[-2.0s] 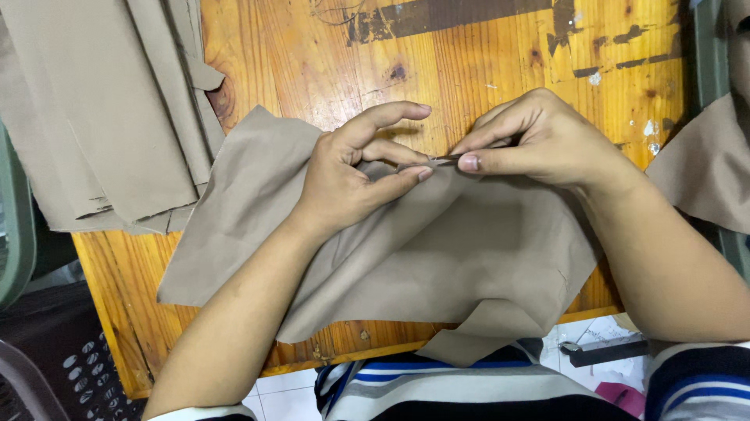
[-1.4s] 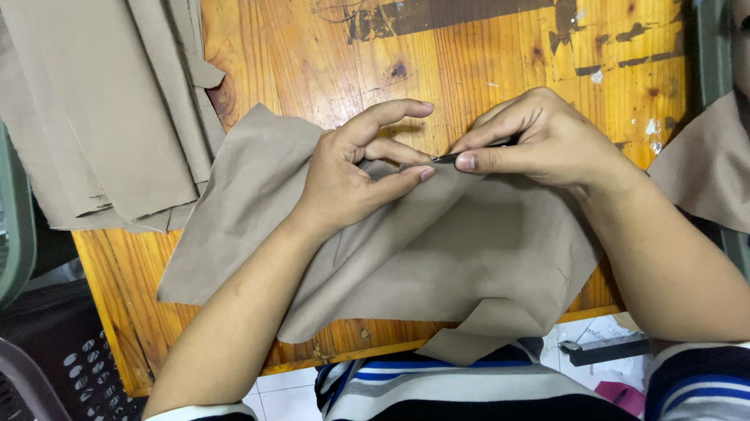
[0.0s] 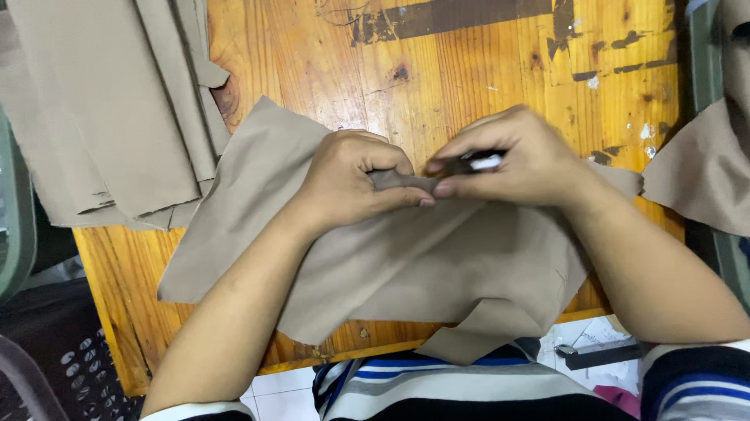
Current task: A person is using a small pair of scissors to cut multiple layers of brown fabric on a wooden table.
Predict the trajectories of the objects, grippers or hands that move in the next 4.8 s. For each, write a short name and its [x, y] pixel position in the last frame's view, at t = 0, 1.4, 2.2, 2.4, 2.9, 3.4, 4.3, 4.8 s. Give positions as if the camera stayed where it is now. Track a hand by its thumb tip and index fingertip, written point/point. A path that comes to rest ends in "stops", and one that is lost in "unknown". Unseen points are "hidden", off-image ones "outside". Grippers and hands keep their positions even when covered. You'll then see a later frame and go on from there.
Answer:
black thread snips: [471, 164] [462, 141] [449, 164] [449, 164] [469, 167] [482, 177] [507, 148] [496, 124]
brown fabric piece: [412, 248] [411, 248] [409, 247] [409, 248] [409, 247] [425, 252] [451, 240] [446, 239]
left hand: [435, 199]/[406, 191] [421, 195]/[420, 182] [414, 187]/[422, 175] [414, 187]/[421, 175] [416, 185]/[415, 177] [350, 160]/[319, 126] [406, 192]/[387, 111] [409, 163]/[399, 149]
right hand: [438, 197]/[431, 167] [445, 160]/[432, 151] [433, 171]/[424, 157] [434, 168]/[427, 159] [429, 209]/[424, 167] [458, 204]/[460, 199] [480, 170]/[481, 160] [479, 136]/[476, 114]

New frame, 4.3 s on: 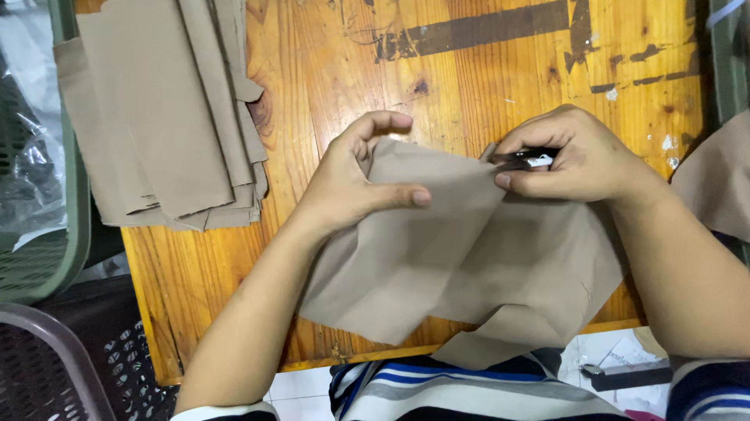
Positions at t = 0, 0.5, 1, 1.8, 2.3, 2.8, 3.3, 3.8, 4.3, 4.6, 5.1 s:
black thread snips: [525, 160] [514, 137] [478, 155] [469, 156] [480, 148] [454, 163] stops
left hand: [426, 200]/[409, 125] [429, 173]/[420, 160] [425, 167]/[422, 152] [425, 164]/[421, 151] [427, 167]/[423, 152] [428, 174]/[430, 160] stops
right hand: [498, 180]/[499, 172] [497, 148]/[494, 127] [454, 163]/[453, 147] [451, 160]/[450, 149] [458, 158]/[459, 142] [438, 167]/[437, 154] [442, 162]/[437, 154] [439, 166]/[438, 153] [442, 164]/[438, 156] [438, 169]/[434, 156] [438, 170]/[435, 154]

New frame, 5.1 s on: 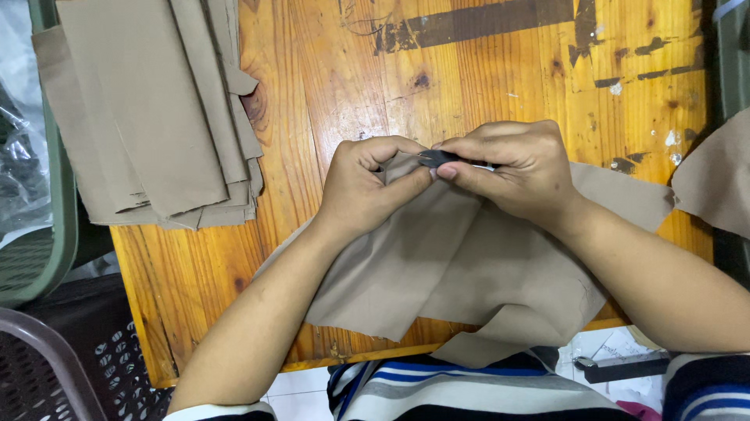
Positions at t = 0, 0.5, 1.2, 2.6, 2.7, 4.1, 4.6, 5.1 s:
black thread snips: [452, 159] [452, 159] [472, 160] [468, 159] [468, 160] [481, 166] [479, 154] [463, 159]
left hand: [435, 171]/[437, 158] [437, 174]/[435, 166] [438, 191]/[427, 170] [430, 176]/[427, 165] [430, 176]/[427, 165] [438, 184]/[428, 146] [427, 164]/[419, 133] [426, 164]/[418, 134]
right hand: [440, 166]/[437, 150] [437, 163]/[433, 151] [441, 169]/[448, 162] [446, 168]/[447, 155] [447, 170]/[446, 157] [446, 180]/[452, 171] [456, 163]/[450, 145] [447, 166]/[442, 148]

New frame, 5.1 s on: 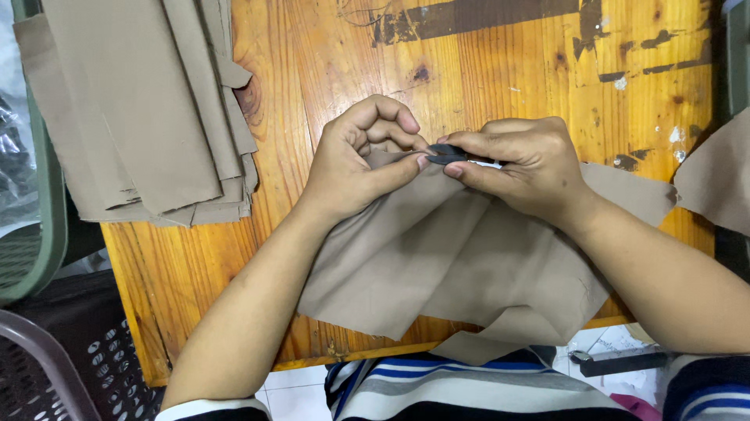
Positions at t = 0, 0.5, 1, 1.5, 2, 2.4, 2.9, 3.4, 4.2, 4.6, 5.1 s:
left hand: [425, 160]/[416, 130] [427, 163]/[418, 132] [429, 164]/[420, 132] [426, 165]/[417, 131] [425, 167]/[417, 133] [425, 167]/[414, 130] [426, 161]/[425, 147] [419, 167]/[426, 154] [423, 170]/[430, 160] stops
right hand: [446, 163]/[442, 143] [444, 166]/[439, 147] [446, 159]/[435, 145] [444, 169]/[436, 149] [450, 162]/[442, 148] [447, 165]/[438, 154] [450, 161]/[439, 150] [447, 167]/[439, 149] [440, 171]/[434, 157] stops

